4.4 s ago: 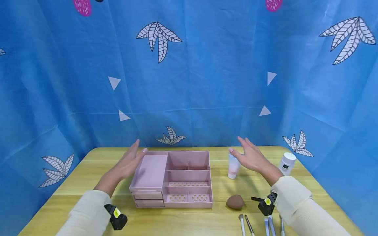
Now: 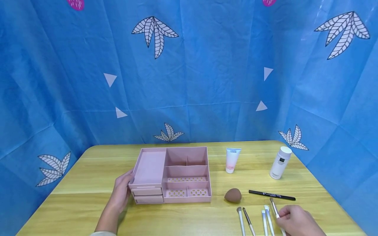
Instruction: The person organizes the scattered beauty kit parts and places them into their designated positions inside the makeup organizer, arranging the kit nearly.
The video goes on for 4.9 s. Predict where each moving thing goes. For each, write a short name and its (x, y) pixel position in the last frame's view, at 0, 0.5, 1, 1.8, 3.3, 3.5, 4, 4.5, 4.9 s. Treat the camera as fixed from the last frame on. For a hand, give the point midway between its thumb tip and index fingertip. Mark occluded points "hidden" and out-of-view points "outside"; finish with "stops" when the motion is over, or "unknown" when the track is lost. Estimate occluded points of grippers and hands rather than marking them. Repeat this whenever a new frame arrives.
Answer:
white makeup brush with dark bristles: (278, 218) (263, 206) (236, 196) (190, 175) (142, 164) (142, 164) (139, 165) stops
right hand: (278, 218) (262, 203) (233, 186) (189, 167) (146, 156) (145, 157) (143, 160) stops

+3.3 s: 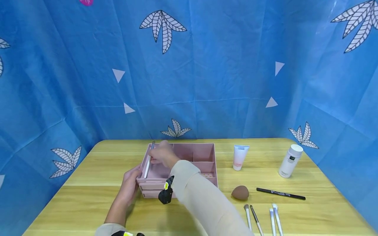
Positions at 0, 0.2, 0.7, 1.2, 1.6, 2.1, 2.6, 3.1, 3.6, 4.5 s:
right hand: (153, 152) (152, 153) (151, 156) (151, 156) (151, 155) (154, 156) (161, 157) (181, 159) (213, 162) (257, 194)

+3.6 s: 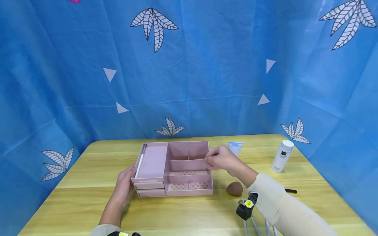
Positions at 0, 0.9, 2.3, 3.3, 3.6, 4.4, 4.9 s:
white makeup brush with angled white bristles: (275, 229) (275, 229) (275, 229) (276, 219) (276, 219) (269, 208) (254, 192)
right hand: (207, 159) (250, 190) (271, 211) (273, 212) (272, 211) (265, 194) (252, 179)

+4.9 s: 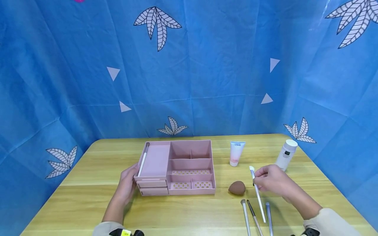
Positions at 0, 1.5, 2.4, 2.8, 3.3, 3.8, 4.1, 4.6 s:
white makeup brush with angled white bristles: (258, 194) (189, 166) (154, 157) (150, 156) (148, 158) stops
right hand: (255, 179) (189, 155) (158, 147) (154, 145) (153, 149) (154, 149) (154, 150) (157, 149)

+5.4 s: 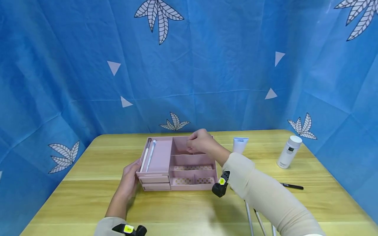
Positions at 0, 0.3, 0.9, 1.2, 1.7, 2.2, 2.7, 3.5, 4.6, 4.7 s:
white makeup brush with small white tip: (274, 229) (274, 229) (274, 229) (274, 229) (274, 229) (274, 229) (273, 220) (273, 219) (272, 212) (271, 210)
right hand: (188, 143) (201, 144) (231, 151) (245, 161) (266, 188) (273, 207) (270, 209) (271, 209) (266, 196) (265, 193)

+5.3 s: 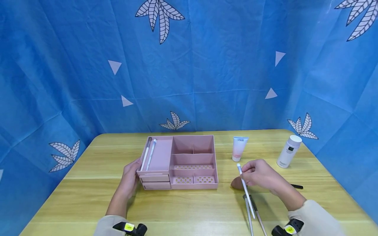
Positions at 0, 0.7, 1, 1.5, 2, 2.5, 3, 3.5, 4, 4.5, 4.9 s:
white makeup brush with small white tip: (246, 191) (219, 172) (207, 166) (182, 157) (161, 154) (149, 151) (150, 153) stops
right hand: (241, 174) (216, 158) (206, 153) (182, 146) (163, 144) (153, 140) (155, 141) (155, 143) (157, 142) (160, 144) (167, 145)

